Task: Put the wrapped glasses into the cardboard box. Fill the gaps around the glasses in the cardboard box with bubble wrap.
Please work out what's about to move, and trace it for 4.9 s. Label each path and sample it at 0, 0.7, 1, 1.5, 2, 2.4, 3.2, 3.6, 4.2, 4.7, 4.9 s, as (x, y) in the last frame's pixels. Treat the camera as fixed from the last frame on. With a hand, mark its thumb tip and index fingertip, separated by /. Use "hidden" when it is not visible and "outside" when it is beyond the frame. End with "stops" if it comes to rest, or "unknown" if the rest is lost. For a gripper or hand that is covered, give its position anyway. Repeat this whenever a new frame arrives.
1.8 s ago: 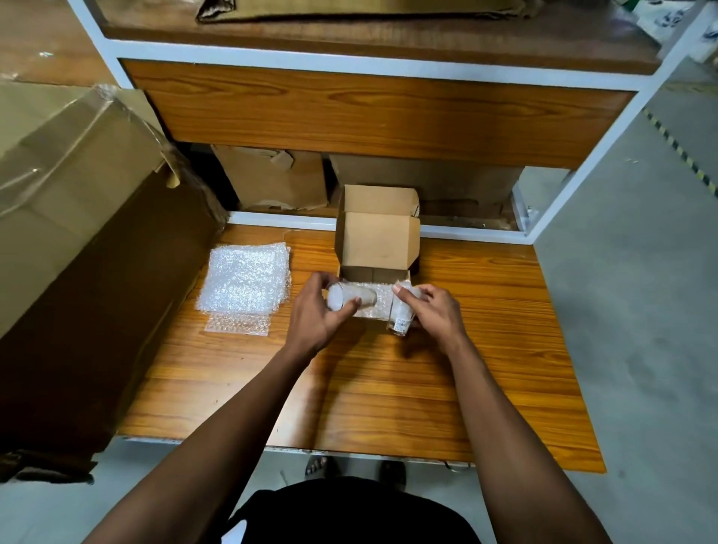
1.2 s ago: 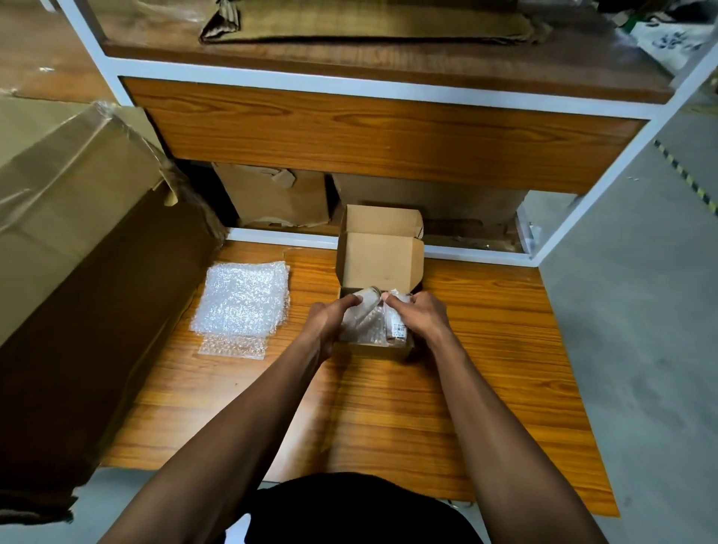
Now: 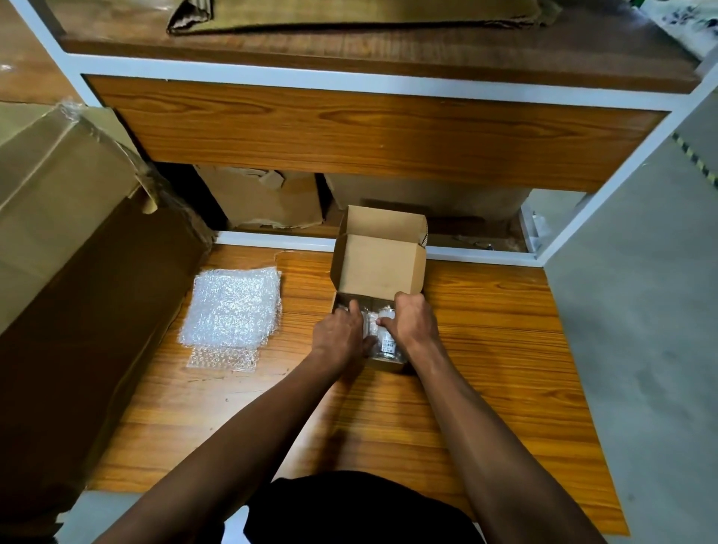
bubble wrap sheet: (232, 307) (232, 307) (232, 307) (232, 307) (238, 307) (243, 311) (286, 296) (310, 298) (339, 312) (354, 317) (357, 315)
left hand: (375, 336)/(352, 310) (357, 335)/(329, 311) (354, 327)/(328, 310) (254, 315)/(242, 299) (236, 301)/(231, 279) (239, 295)/(237, 286) (259, 288)/(252, 278) (288, 298)/(282, 285) (306, 304)/(307, 299) (330, 304)/(323, 291) (339, 326)/(333, 307)
right hand: (381, 321)/(399, 310) (388, 329)/(420, 314) (388, 327)/(414, 314) (289, 316)/(292, 314) (265, 313)/(266, 288) (263, 311)/(267, 296) (298, 266)/(300, 266) (317, 283)/(348, 264) (356, 310)/(370, 291) (362, 310)/(375, 290) (374, 310)/(386, 289)

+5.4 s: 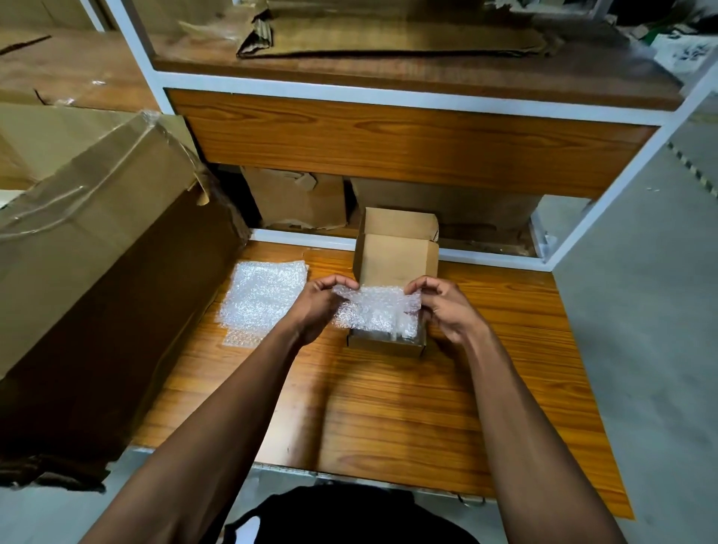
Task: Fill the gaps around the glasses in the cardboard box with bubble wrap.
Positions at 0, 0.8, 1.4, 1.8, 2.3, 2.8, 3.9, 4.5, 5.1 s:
bubble wrap sheet: (378, 310) (386, 305) (388, 298) (387, 299) (393, 306) (400, 302) (397, 308) stops
left hand: (338, 308)/(357, 293) (364, 307)/(363, 277) (359, 303)/(363, 294) (348, 290)/(364, 294) (381, 307)/(378, 297) (396, 308)/(388, 301) (391, 309)/(377, 297) (398, 313)/(387, 308) (394, 318)/(386, 314)
right hand: (415, 301)/(407, 296) (410, 306)/(411, 279) (420, 303)/(417, 298) (421, 298)/(413, 305) (409, 303)/(406, 287) (412, 290)/(408, 281) (405, 294)/(402, 288) (408, 302)/(405, 297) (408, 302)/(406, 296)

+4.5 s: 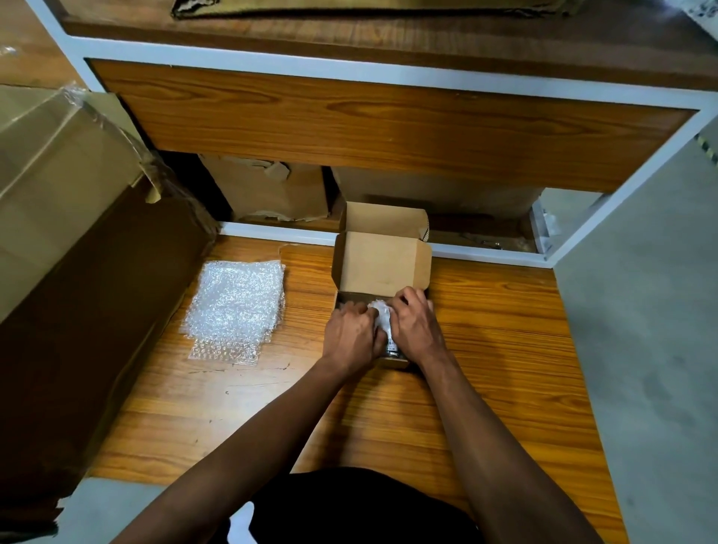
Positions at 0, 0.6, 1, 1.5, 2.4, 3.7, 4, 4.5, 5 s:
bubble wrap sheet: (234, 301) (234, 301) (234, 301) (234, 301) (234, 301) (234, 301) (238, 297) (248, 304) (254, 307)
left hand: (382, 325)/(371, 318) (377, 330)/(369, 325) (374, 329)/(370, 319) (375, 332)/(370, 303) (373, 340)/(368, 306) (265, 319)/(252, 301) (253, 308)/(249, 296) (248, 298)/(245, 279) (257, 295)/(248, 291)
right hand: (393, 311)/(391, 304) (394, 311)/(391, 303) (389, 312)/(391, 307) (394, 335)/(399, 302) (387, 338)/(398, 307) (292, 317)/(287, 298) (273, 317)/(268, 290) (266, 311)/(272, 301) (272, 296)/(272, 282)

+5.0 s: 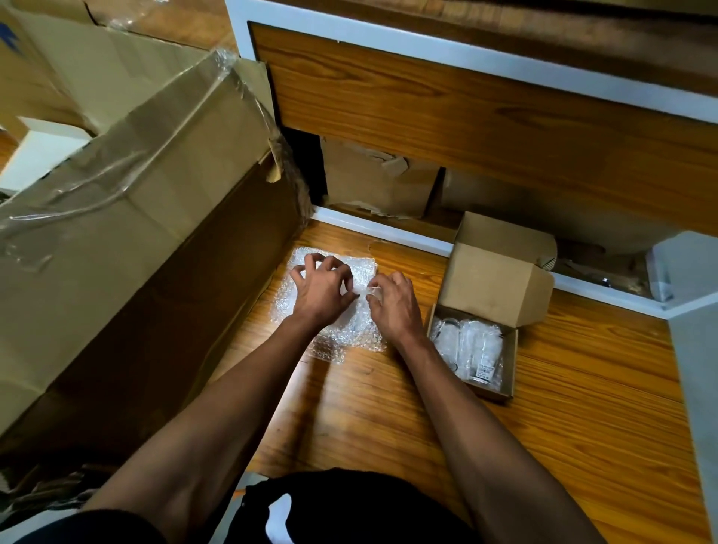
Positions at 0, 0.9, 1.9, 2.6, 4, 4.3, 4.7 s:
bubble wrap sheet: (342, 303) (406, 298) (484, 336) (488, 347) (496, 328) stops
left hand: (354, 293)/(346, 288) (391, 296)/(369, 273) (429, 319)/(448, 322) (428, 321)/(461, 322) (464, 330)/(470, 304) (465, 338)/(470, 311) (465, 321)/(458, 313)
right hand: (370, 298)/(372, 283) (427, 298)/(441, 281) (536, 340)/(528, 333) (541, 346)/(543, 330) (530, 352)/(533, 320) (536, 349)/(535, 328) (544, 350)/(549, 338)

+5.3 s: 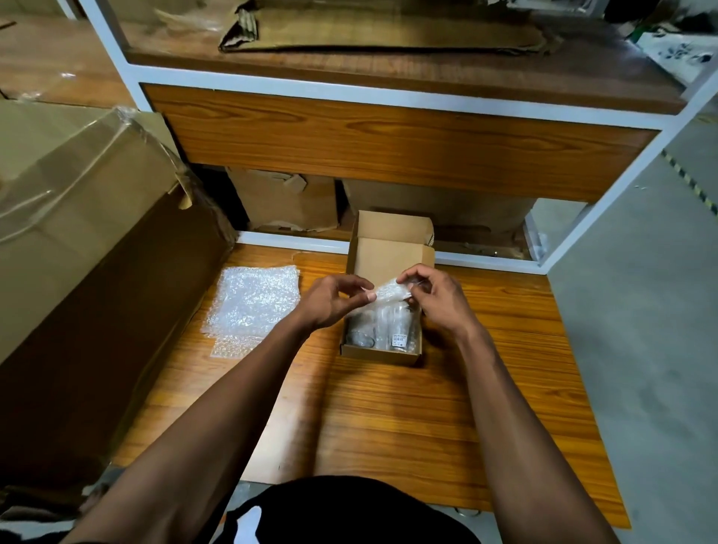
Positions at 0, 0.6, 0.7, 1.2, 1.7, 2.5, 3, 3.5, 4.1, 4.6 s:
bubble wrap sheet: (387, 295) (374, 288) (373, 284) (376, 279) (356, 295) (361, 309) (362, 310) stops
left hand: (374, 295)/(372, 290) (376, 299)/(372, 285) (378, 287)/(375, 272) (368, 293)/(368, 292) (348, 302)/(338, 298) (359, 313)/(351, 311) (355, 325)/(347, 318) (358, 331)/(349, 327) (359, 338)/(353, 327) (362, 329)/(357, 313)
right hand: (412, 286)/(400, 280) (394, 269)/(379, 267) (393, 266)/(377, 264) (401, 264)/(387, 253) (373, 286)/(371, 281) (377, 299)/(361, 295) (378, 306)/(371, 296) (381, 306)/(375, 300) (371, 305)/(377, 300) (367, 308)/(377, 304)

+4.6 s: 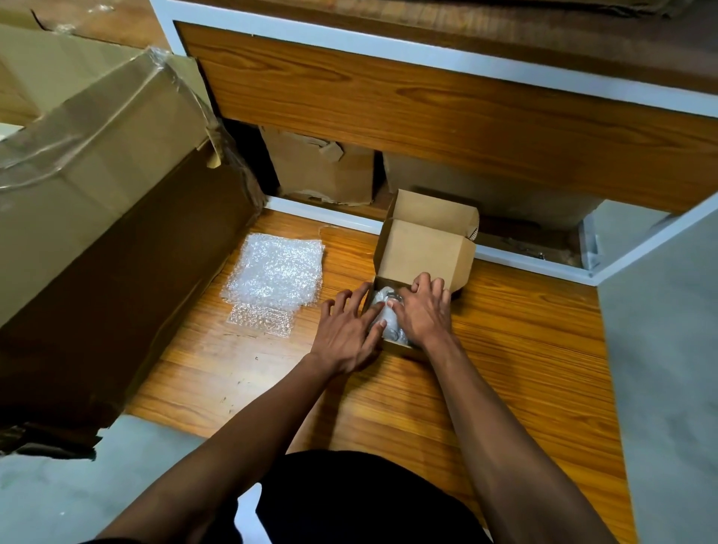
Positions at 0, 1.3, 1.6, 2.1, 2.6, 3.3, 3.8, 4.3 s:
bubble wrap sheet: (275, 271) (275, 271) (275, 271) (278, 271) (292, 280) (315, 277) (363, 290) (403, 291)
left hand: (381, 321)/(378, 302) (357, 287)/(356, 277) (309, 296)/(298, 272) (296, 287)/(292, 287) (306, 283)/(289, 288) (306, 259)/(316, 273) (342, 272)/(341, 272) (383, 282)/(377, 272)
right hand: (390, 299)/(401, 295) (398, 299)/(400, 284) (354, 291)/(350, 278) (317, 292)/(316, 280) (324, 277)/(318, 280) (322, 263)/(319, 266) (381, 249)/(376, 257) (408, 294)/(429, 279)

